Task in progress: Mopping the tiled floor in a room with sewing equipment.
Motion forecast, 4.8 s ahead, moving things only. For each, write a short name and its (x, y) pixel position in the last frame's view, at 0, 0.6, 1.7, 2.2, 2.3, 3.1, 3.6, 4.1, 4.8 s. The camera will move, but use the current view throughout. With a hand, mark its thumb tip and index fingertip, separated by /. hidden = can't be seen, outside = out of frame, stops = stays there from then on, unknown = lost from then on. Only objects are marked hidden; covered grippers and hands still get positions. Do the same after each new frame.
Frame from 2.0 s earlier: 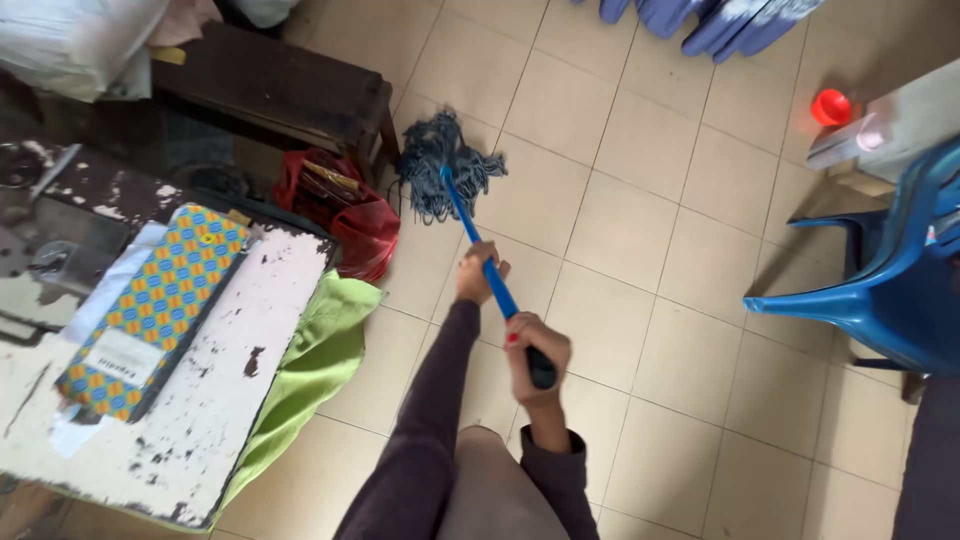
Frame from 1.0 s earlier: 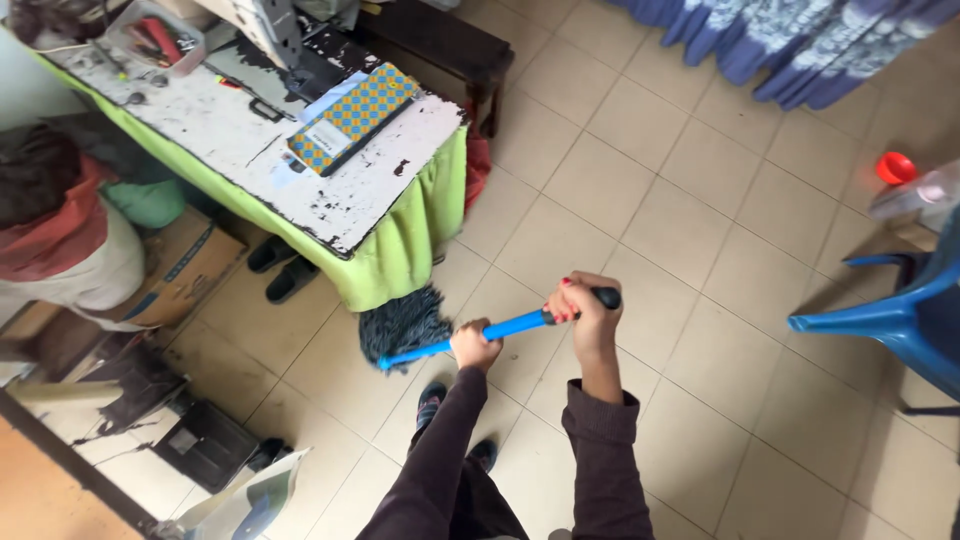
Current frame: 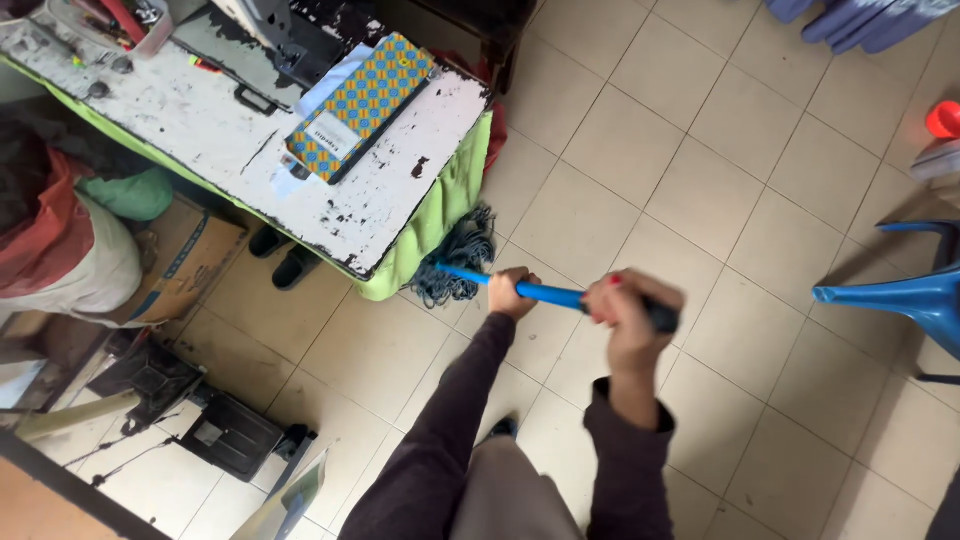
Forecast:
blue-handled string mop: (478, 278) (492, 356) (562, 274) (457, 448) (453, 449) (589, 200) (575, 307) (489, 473) (566, 224)
left hand: (535, 276)/(525, 286) (549, 344)/(537, 351) (592, 308)/(581, 304) (533, 416)/(521, 420) (525, 419)/(510, 429) (587, 241)/(582, 237) (612, 335)/(602, 336) (555, 438)/(541, 449) (575, 265)/(571, 266)
right hand: (617, 284)/(609, 310) (678, 359)/(680, 400) (630, 377)/(625, 389) (625, 539)/outside outside (594, 291)/(588, 301) (709, 438)/(688, 461) outside (605, 313)/(599, 342)

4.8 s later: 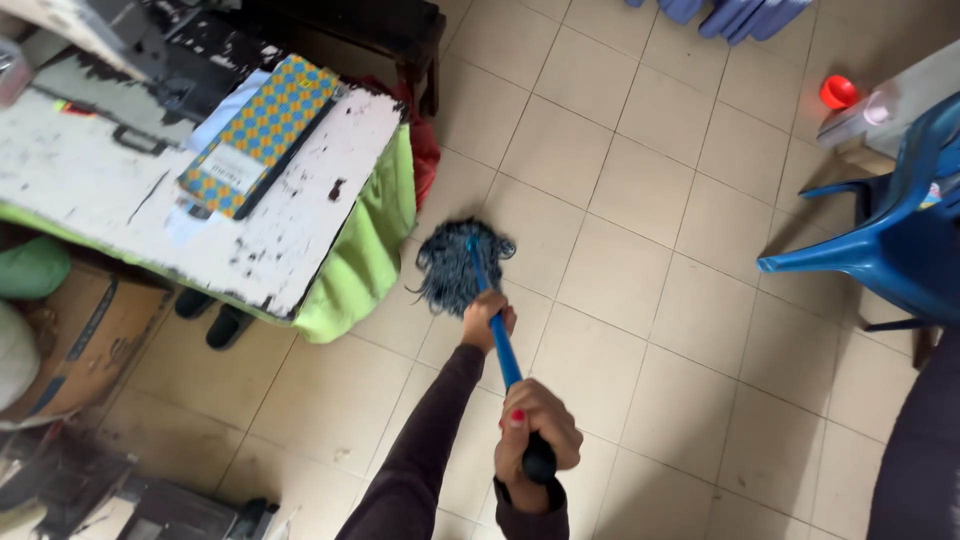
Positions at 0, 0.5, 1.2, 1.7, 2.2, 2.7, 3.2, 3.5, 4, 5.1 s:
blue-handled string mop: (482, 279) (517, 191) (476, 218) (489, 174) (470, 186) (485, 213) (487, 418) outside (511, 478) (602, 181)
left hand: (508, 308)/(504, 310) (535, 247)/(530, 233) (505, 255)/(498, 260) (527, 224)/(518, 223) (500, 245)/(493, 237) (510, 274)/(505, 262) (541, 433)/(520, 430) outside (549, 470)/(526, 474) (602, 233)/(598, 226)
right hand: (515, 401)/(517, 430) (523, 283)/(531, 298) (499, 306)/(511, 328) (528, 251)/(537, 265) (465, 282)/(480, 299) (498, 307)/(508, 314) outside outside outside (625, 253)/(605, 271)

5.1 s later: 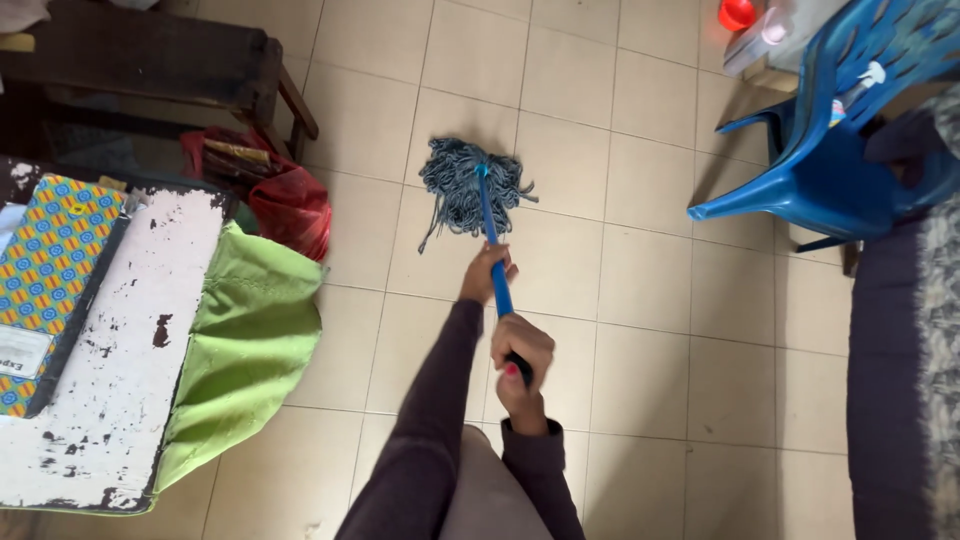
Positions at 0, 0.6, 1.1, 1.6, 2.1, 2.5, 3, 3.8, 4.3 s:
blue-handled string mop: (489, 228) (497, 519) outside (505, 521) (526, 273) (543, 318) outside (509, 484) (523, 279)
left hand: (515, 266)/(509, 261) (557, 470)/(541, 480) outside (546, 469)/(535, 483) (534, 288)/(529, 296) (559, 324)/(551, 332) (552, 526)/(543, 536) (542, 438)/(533, 447) (540, 301)/(530, 301)
right hand: (512, 363)/(505, 364) outside outside outside (572, 447)/(552, 440) (640, 502)/(606, 491) outside outside (569, 441)/(557, 440)

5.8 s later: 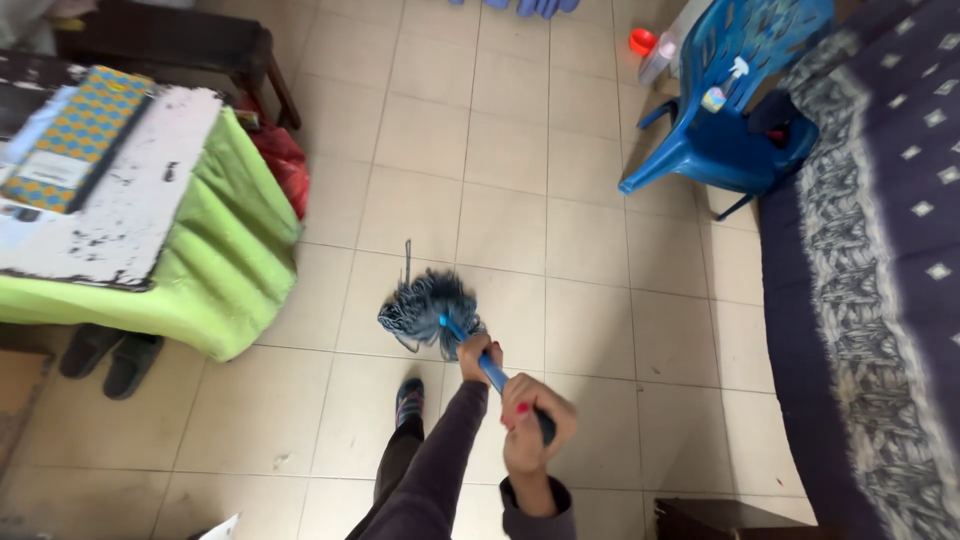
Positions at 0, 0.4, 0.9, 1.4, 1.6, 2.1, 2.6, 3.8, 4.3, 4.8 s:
blue-handled string mop: (458, 333) (502, 197) (506, 115) (508, 210) (504, 279) (473, 391) (483, 213) (501, 267) (471, 441) (492, 262)
left hand: (496, 342)/(488, 352) (518, 238)/(512, 245) (515, 169)/(506, 171) (530, 256)/(521, 258) (534, 302)/(527, 308) (520, 370)/(512, 382) (502, 252)/(498, 259) (534, 290)/(528, 294) (529, 401)/(514, 413) (520, 290)/(512, 296)
right hand: (519, 403)/(515, 416) (563, 234)/(555, 262) (534, 146)/(535, 166) (577, 247)/(576, 260) (604, 310)/(599, 326) (596, 409)/(588, 433) (541, 255)/(531, 278) (601, 293)/(595, 312) (600, 444)/(598, 482) (560, 311)/(566, 330)

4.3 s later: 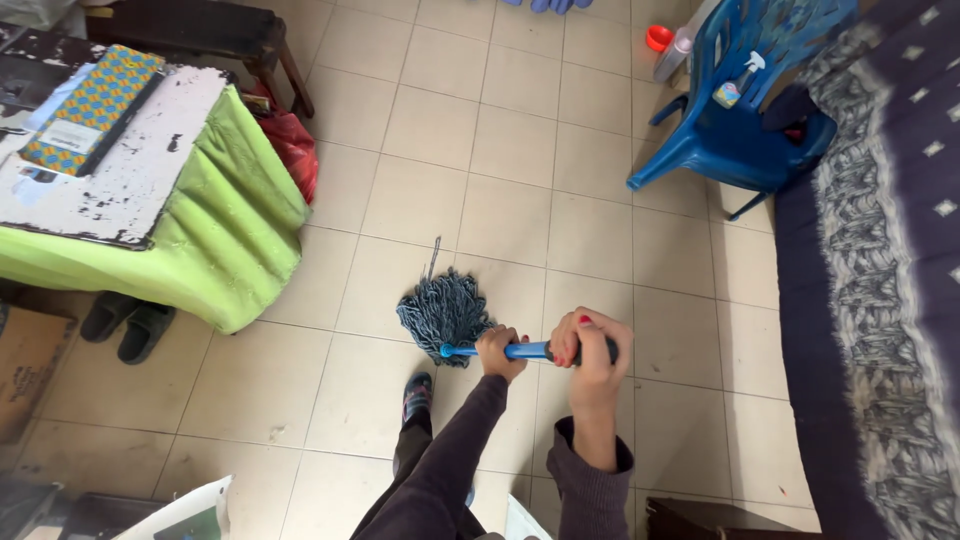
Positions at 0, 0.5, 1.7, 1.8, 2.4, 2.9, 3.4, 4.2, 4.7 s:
blue-handled string mop: (468, 351) (498, 196) (536, 185) (533, 220) (503, 320) (552, 180) (554, 99) (554, 186) (531, 344)
left hand: (527, 339)/(512, 349) (525, 238)/(518, 243) (561, 228)/(551, 229) (562, 255)/(553, 257) (543, 330)/(537, 338) (569, 228)/(561, 233) (562, 154)/(557, 148) (575, 231)/(564, 231) (585, 359)/(570, 352)
right hand: (582, 321)/(579, 356) (556, 217)/(561, 237) (602, 202)/(606, 213) (613, 234)/(613, 248) (605, 340)/(605, 354) (617, 204)/(621, 223) (566, 128)/(575, 127) (599, 211)/(609, 217) (637, 339)/(636, 364)

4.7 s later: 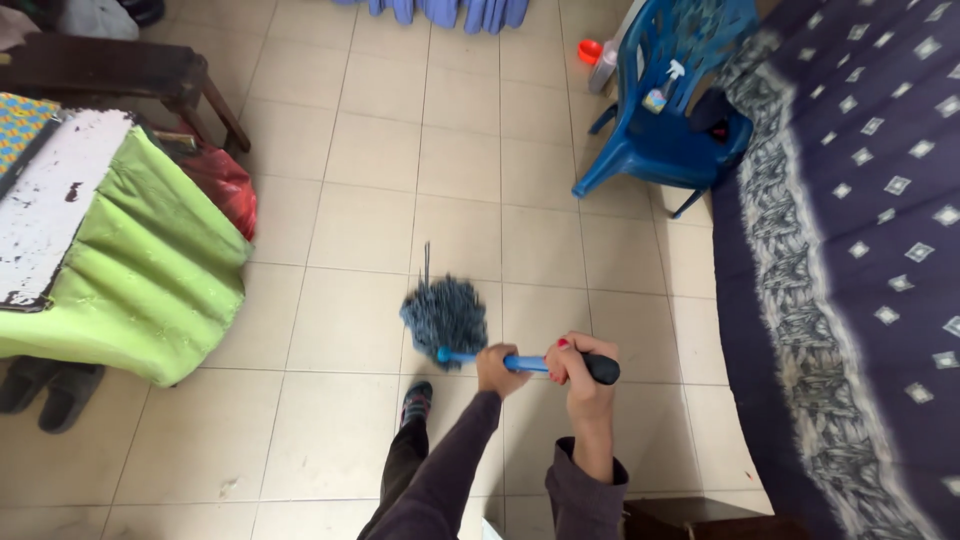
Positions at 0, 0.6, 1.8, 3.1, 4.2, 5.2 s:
blue-handled string mop: (468, 359) (483, 269) (515, 154) (525, 207) (524, 186) (540, 270)
left hand: (530, 366)/(516, 360) (514, 295)/(505, 308) (532, 207)/(525, 206) (543, 260)/(535, 263) (534, 243)/(527, 239) (558, 315)/(550, 320)
right hand: (562, 347)/(563, 372) (542, 299)/(558, 315) (549, 174)/(562, 180) (566, 234)/(574, 255) (543, 221)/(557, 229) (581, 288)/(587, 310)

